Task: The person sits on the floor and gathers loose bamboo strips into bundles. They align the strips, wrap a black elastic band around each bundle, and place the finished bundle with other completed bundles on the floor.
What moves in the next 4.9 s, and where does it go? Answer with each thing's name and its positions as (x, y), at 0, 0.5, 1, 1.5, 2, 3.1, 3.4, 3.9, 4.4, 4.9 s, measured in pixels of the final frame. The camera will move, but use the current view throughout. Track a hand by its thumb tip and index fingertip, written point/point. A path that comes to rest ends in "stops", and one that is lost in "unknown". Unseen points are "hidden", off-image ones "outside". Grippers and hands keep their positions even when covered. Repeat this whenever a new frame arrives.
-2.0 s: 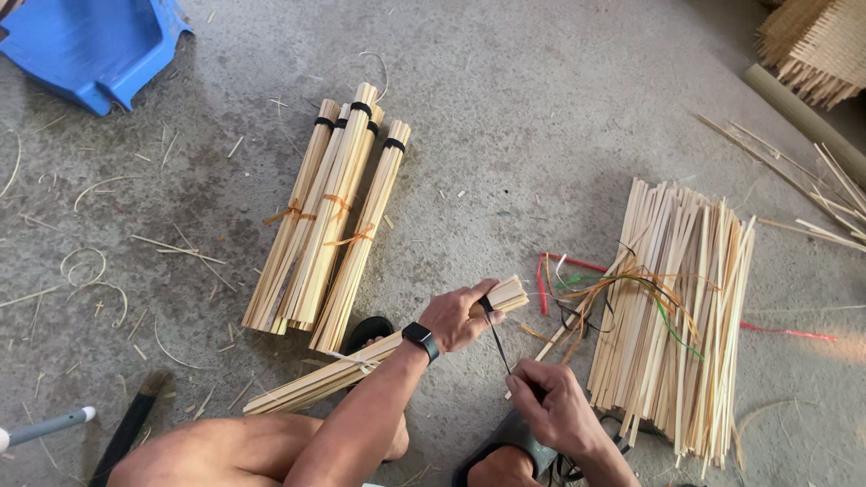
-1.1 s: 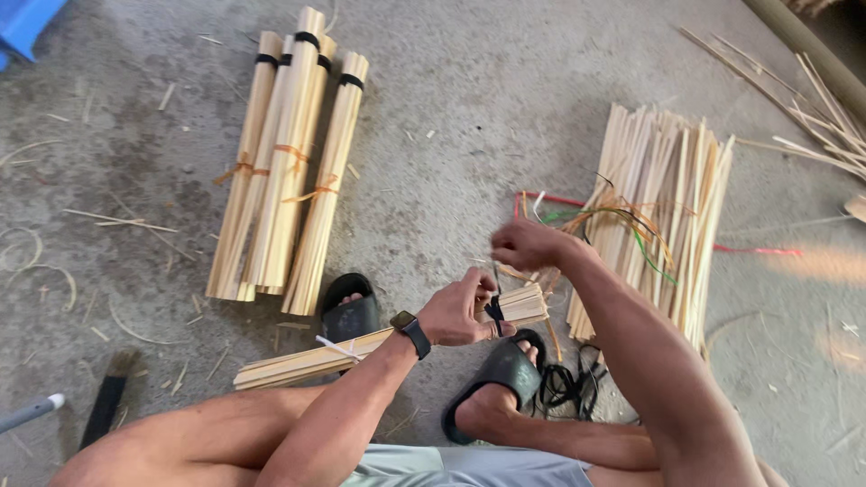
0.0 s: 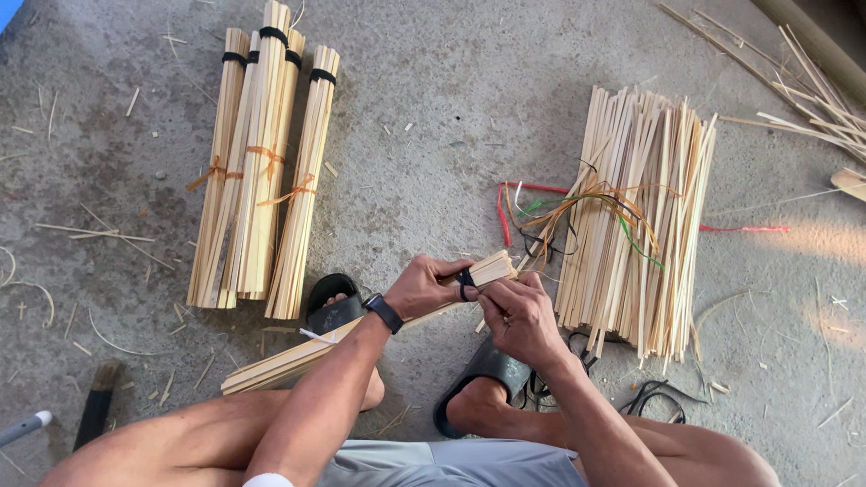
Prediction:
bamboo strip bundle with white tie: (368, 329) (360, 335) (364, 315) (474, 207) (452, 112) (442, 127) (446, 131) (466, 120) (408, 79) (374, 66)
black elastic band: (465, 280) (454, 282) (457, 268) (563, 161) (446, 137) (439, 159) (441, 162) (472, 148) hidden hidden
left hand: (474, 295)/(479, 265) (461, 300)/(467, 272) (440, 254)/(457, 248) (398, 287)/(413, 246) (443, 186)/(438, 168) (415, 175)/(413, 163) (420, 180)/(415, 169) (434, 191)/(424, 172) (422, 151)/(409, 132) (398, 143)/(389, 131)
right hand: (484, 297)/(487, 302) (461, 309)/(468, 304) (457, 307)/(465, 305) (525, 190)/(515, 189) (403, 119)/(415, 103) (382, 112)/(388, 89) (384, 118)/(388, 97) (398, 111)/(407, 90) (456, 134)/(459, 133) (441, 292)/(442, 302)

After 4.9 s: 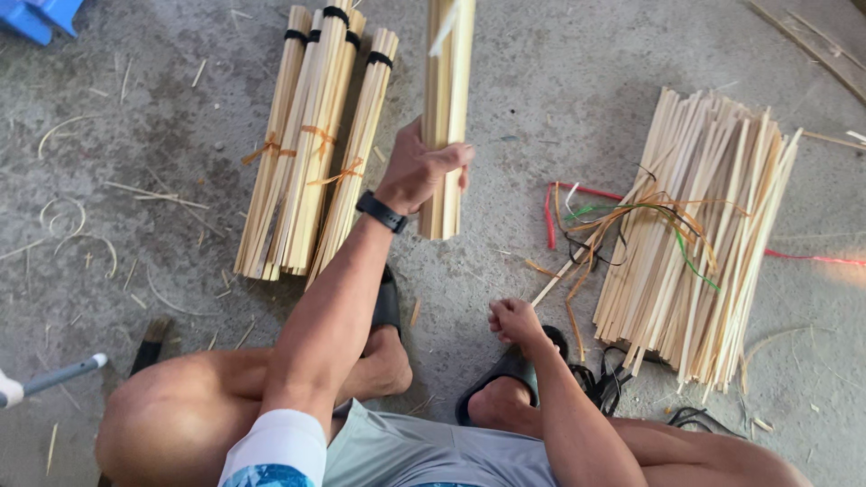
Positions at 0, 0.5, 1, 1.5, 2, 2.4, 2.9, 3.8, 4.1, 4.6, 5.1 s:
bamboo strip bundle with white tie: (448, 61) (441, 77) (353, 61) (342, 115) (347, 157) stops
black elastic band: hidden hidden hidden (366, 7) (374, 42) stops
bunch of colored tie strings: (633, 214) (633, 214) (633, 214) (633, 214) (633, 214) (649, 226) (580, 170) (563, 179) stops
handful of bamboo strips: (737, 254) (737, 254) (737, 254) (737, 254) (737, 254) (737, 254) (737, 254) (737, 254) (758, 270) (780, 272) (743, 276)
left hand: (471, 150)/(462, 135) (471, 162)/(466, 147) (368, 158)/(355, 141) (338, 219)/(299, 194) (371, 221)/(309, 186) (490, 269)/(487, 231) (522, 252)/(520, 225) (503, 257)/(503, 239) (513, 266)/(513, 250) (519, 272)/(520, 257) (499, 290)/(498, 276)
right hand: (487, 297)/(486, 305) (490, 324)/(496, 324) (490, 326)/(496, 325) (487, 322)/(493, 322) (615, 257)/(618, 255) (643, 228)/(641, 247) (575, 181)/(584, 175) (722, 279)/(747, 298) (722, 278)/(739, 290) (754, 282)/(755, 289) (684, 269)/(745, 277)

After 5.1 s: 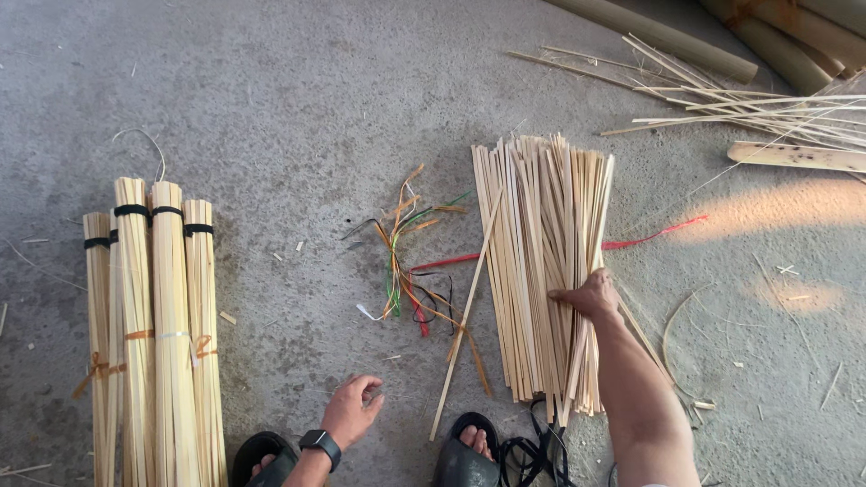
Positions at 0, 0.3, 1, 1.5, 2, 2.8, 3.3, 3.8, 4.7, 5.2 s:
handful of bamboo strips: (590, 281) (598, 284) (515, 291) (276, 350) (160, 255) (243, 277) (308, 309) (342, 321) (262, 275) (267, 276)
left hand: (383, 399)/(378, 383) (385, 391)/(382, 375) (468, 355)/(437, 291) (317, 322)/(315, 308) (279, 286)/(260, 269) (300, 318)/(290, 289) (356, 419)/(357, 394) (357, 433)/(361, 413) (324, 319)/(285, 274) (330, 351)/(325, 324)
right hand: (547, 292)/(601, 274) (569, 290)/(599, 294) (512, 344)/(514, 319) (344, 452)/(346, 411) (235, 405)/(268, 220) (189, 345)/(203, 326) (258, 334)/(260, 280) (287, 353)/(300, 305) (219, 341)/(224, 327) (204, 353)/(214, 318)

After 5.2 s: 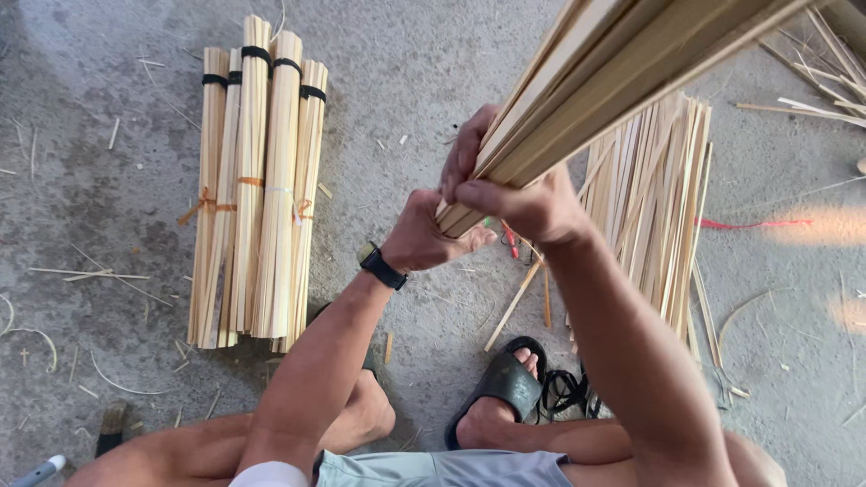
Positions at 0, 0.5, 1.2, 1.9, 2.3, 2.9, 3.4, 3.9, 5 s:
handful of bamboo strips: (541, 135) (441, 160) (462, 166) (490, 173) (499, 230) (504, 264) (500, 277) (456, 235) (464, 263)
thin dark tie string: hidden hidden hidden (525, 196) (476, 279) (474, 277) (465, 269) (425, 261) (435, 273)
left hand: (485, 238)/(482, 213) (442, 232)/(435, 226) (480, 202)/(476, 202) (465, 246)/(462, 231) (458, 285)/(458, 260) (456, 283)/(454, 274) (461, 287)/(471, 257) (429, 291)/(429, 276) (437, 289)/(423, 278)
right hand: (458, 193)/(465, 165) (544, 188)/(548, 186) (507, 255)/(506, 253) (551, 218)/(542, 208) (497, 305)/(487, 299) (480, 236)/(486, 238) (482, 236)/(485, 226) (439, 284)/(439, 278) (429, 284)/(436, 303)

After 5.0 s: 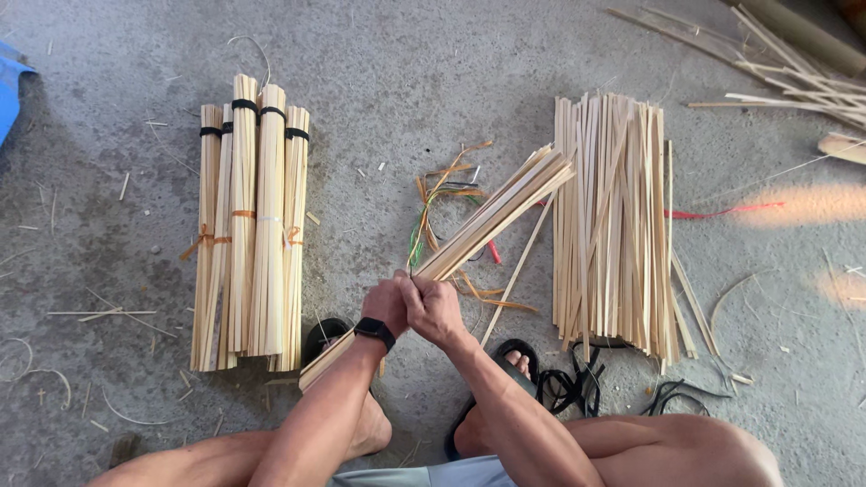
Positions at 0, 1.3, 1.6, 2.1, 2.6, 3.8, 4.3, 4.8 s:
handful of bamboo strips: (440, 265) (435, 295) (438, 301) (409, 243) (402, 262) (418, 277) (420, 284) (424, 288)
thin dark tie string: (411, 275) (418, 293) (421, 300) (386, 276) (384, 281) (408, 294) (410, 301) (413, 302)
left hand: (416, 291)/(403, 283) (415, 307)/(410, 294) (411, 315)/(413, 290) (393, 290)/(394, 282) (388, 291)/(393, 264) (414, 293)/(411, 293) (411, 301)/(404, 295) (419, 292)/(411, 295)
right hand: (403, 283)/(413, 301) (410, 264)/(405, 257) (421, 279)/(418, 274) (426, 277)/(439, 256) (401, 293)/(410, 300) (412, 288)/(413, 284) (417, 302)/(418, 305) (425, 302)/(428, 305)

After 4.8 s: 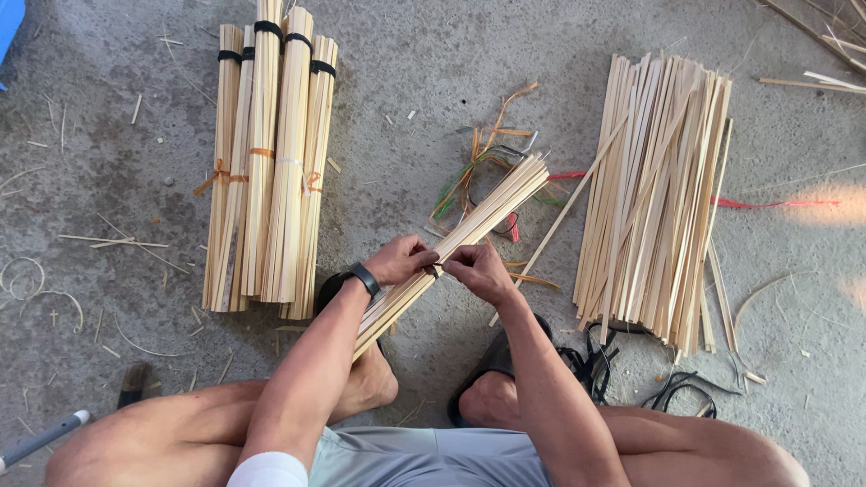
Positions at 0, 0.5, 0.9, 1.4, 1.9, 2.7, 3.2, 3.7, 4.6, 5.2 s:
handful of bamboo strips: (447, 253) (436, 250) (436, 250) (430, 249) (430, 248) (434, 251) (437, 252) stops
thin dark tie string: (434, 266) (430, 262) (429, 261) (419, 255) (421, 254) (429, 255) (433, 257) (437, 258) (430, 263) (439, 262)
left hand: (442, 257)/(432, 258) (429, 259)/(423, 258) (432, 258)/(427, 251) (411, 232)/(395, 241) (413, 227)/(409, 232) (431, 240)/(429, 244) (433, 258)/(430, 251) (444, 268)/(439, 256) (429, 261)/(423, 257) (440, 263)/(431, 259)
right hand: (447, 267)/(449, 271) (441, 260)/(440, 252) (432, 257)/(432, 259) (431, 265)/(432, 263) (435, 262)/(439, 268) (425, 254)/(430, 252) (430, 248)/(433, 254) (433, 246)/(442, 253) (448, 265)/(451, 266) (444, 249)/(441, 251)

